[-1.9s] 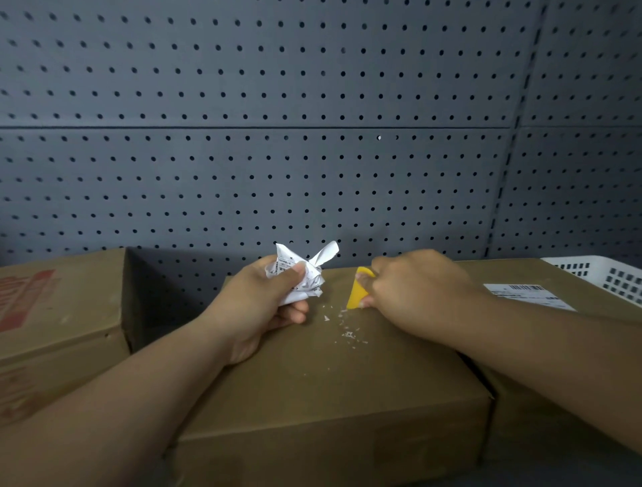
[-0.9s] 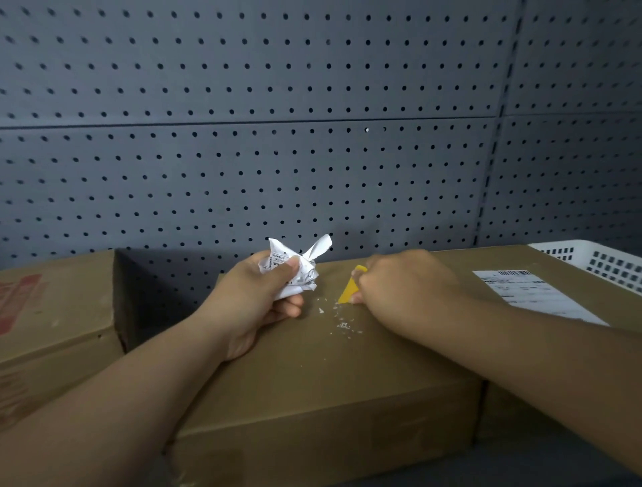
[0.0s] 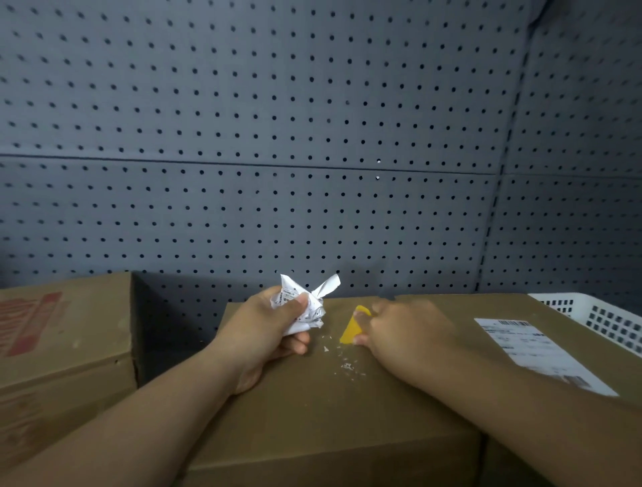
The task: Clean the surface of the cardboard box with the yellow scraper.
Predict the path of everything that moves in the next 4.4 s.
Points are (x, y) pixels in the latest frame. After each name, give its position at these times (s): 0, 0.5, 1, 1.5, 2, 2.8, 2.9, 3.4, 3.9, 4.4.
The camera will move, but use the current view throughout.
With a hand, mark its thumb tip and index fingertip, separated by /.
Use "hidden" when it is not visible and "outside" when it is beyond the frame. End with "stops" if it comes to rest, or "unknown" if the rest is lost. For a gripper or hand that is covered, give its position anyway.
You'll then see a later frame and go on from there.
yellow plastic scraper: (354, 326) (354, 316) (356, 313) (350, 312) (356, 318) stops
right hand: (347, 324)/(347, 299) (346, 315)/(335, 275) (352, 320)/(349, 281) (336, 310)/(345, 281) (337, 313)/(345, 283) (341, 313)/(347, 283) (341, 314)/(351, 286) (345, 317)/(360, 300) stops

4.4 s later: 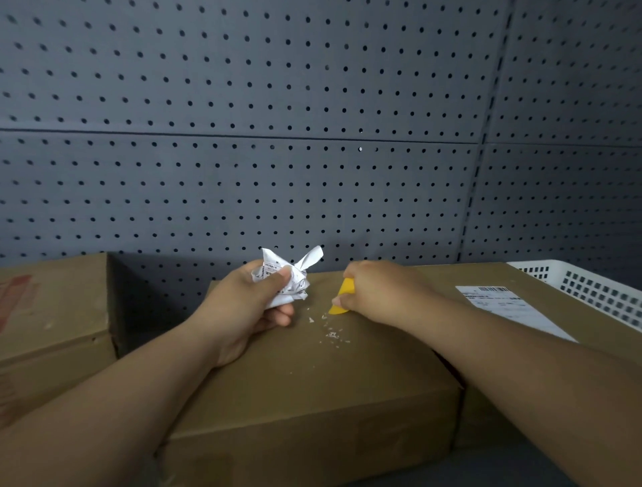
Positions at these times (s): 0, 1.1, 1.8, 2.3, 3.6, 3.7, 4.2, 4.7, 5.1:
right hand: (330, 294)/(345, 274) (327, 295)/(339, 274) (328, 295)/(336, 267) (326, 297)/(333, 268) (322, 287)/(328, 257) (321, 295)/(326, 263) (322, 299)/(327, 268) (323, 302)/(327, 271) (324, 306)/(327, 274)

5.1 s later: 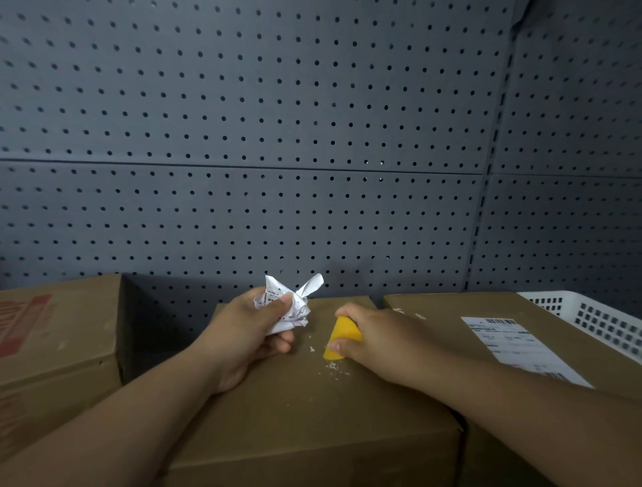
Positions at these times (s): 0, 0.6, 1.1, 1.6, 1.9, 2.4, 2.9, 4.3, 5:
yellow plastic scraper: (343, 334) (345, 326) (338, 336) (323, 311) (326, 329) (343, 322) (353, 342) (352, 342) (349, 291)
right hand: (325, 334)/(330, 301) (328, 329)/(330, 298) (320, 340)/(318, 306) (308, 313)/(320, 288) (308, 332)/(312, 298) (330, 323)/(333, 295) (336, 342)/(337, 310) (333, 341)/(337, 309) (344, 285)/(341, 279)

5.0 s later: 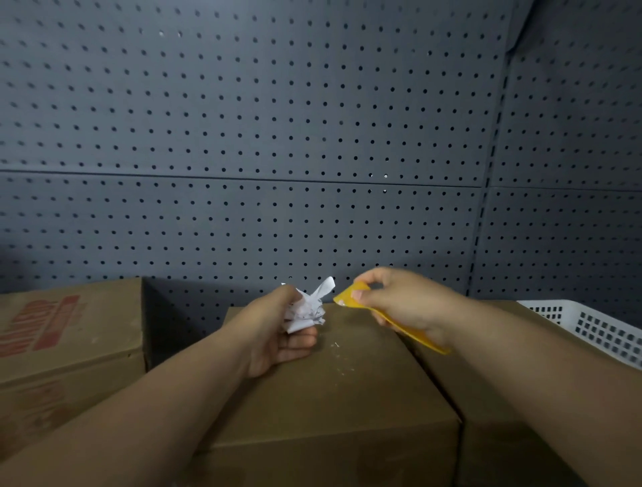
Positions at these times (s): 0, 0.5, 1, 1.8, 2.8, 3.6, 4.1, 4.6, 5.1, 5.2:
yellow plastic scraper: (354, 295) (329, 277) (324, 282) (352, 339) (344, 322) (336, 328) (354, 314) (347, 331) stops
crumpled white paper label: (306, 308) (296, 293) (297, 288) (293, 294) stops
left hand: (304, 295)/(318, 311) (318, 275)/(311, 292) (301, 276)/(308, 291) (292, 282)/(298, 295) (296, 283)/(300, 297) stops
right hand: (349, 289)/(346, 284) (322, 277)/(325, 265) (321, 281)/(322, 265) (350, 329)/(338, 299) (342, 315)/(336, 287) (335, 321)/(329, 299) (350, 314)/(338, 283) (345, 324)/(337, 295) (347, 324)/(339, 298) (345, 327)/(341, 301)

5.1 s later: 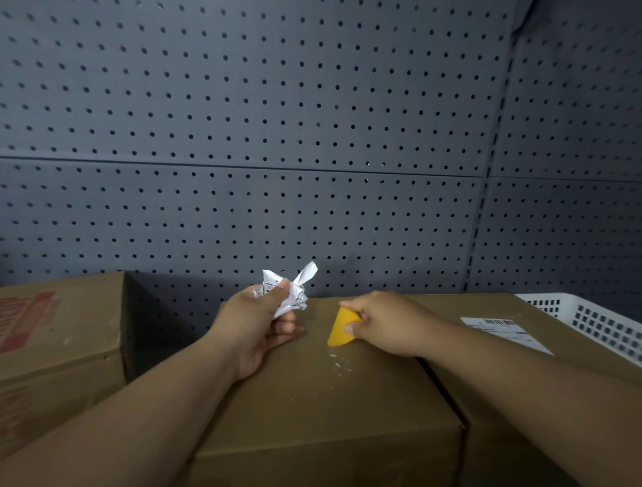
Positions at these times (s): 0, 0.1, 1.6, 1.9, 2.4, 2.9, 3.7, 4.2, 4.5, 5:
yellow plastic scraper: (343, 327) (341, 330) (348, 346) (348, 344) (353, 350) (359, 356) (334, 288) (346, 340) (336, 343) (336, 343)
left hand: (288, 279)/(293, 292) (290, 279)/(293, 294) (289, 279)/(293, 295) (289, 279)/(293, 296) (289, 279)/(294, 295) (291, 281)/(296, 296) (307, 284)/(305, 300) (295, 280)/(297, 295) (297, 280)/(298, 296) (299, 280)/(303, 298)
right hand: (342, 321)/(334, 293) (340, 324)/(336, 296) (347, 330)/(334, 297) (347, 330)/(335, 297) (349, 336)/(335, 301) (353, 342)/(339, 307) (336, 281)/(339, 248) (343, 318)/(340, 306) (330, 361)/(323, 361) (331, 304)/(331, 317)

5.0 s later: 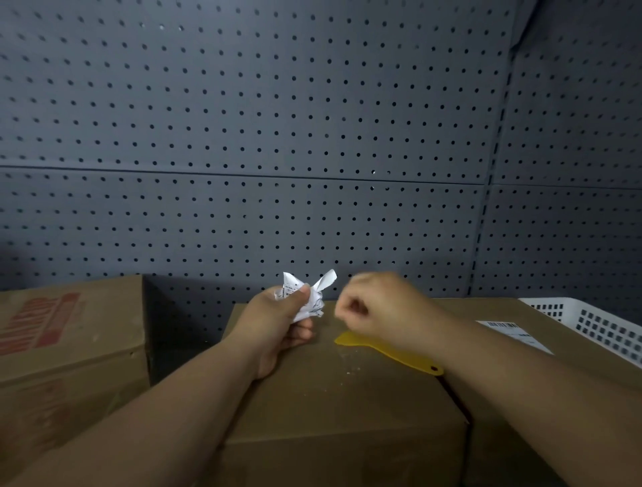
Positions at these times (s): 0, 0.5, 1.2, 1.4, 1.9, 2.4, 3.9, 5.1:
yellow plastic scraper: (354, 339) (354, 339) (354, 339) (354, 339) (354, 339) (354, 339) (367, 333) (338, 310)
crumpled white paper label: (306, 296) (305, 299) (304, 295) (305, 295) (305, 295) (309, 299) (303, 296) (290, 297)
left hand: (309, 283)/(312, 300) (306, 280)/(313, 300) (305, 280)/(310, 297) (305, 280)/(309, 298) (304, 280)/(310, 298) (310, 281)/(315, 301) (304, 282)/(309, 298) (293, 284)/(298, 301)
right hand: (340, 305)/(340, 317) (317, 278)/(319, 281) (334, 354)/(331, 355) (335, 358)/(330, 360) (340, 356)/(343, 367) (325, 292)/(326, 303) (384, 328)/(377, 324) (340, 302)/(323, 287)

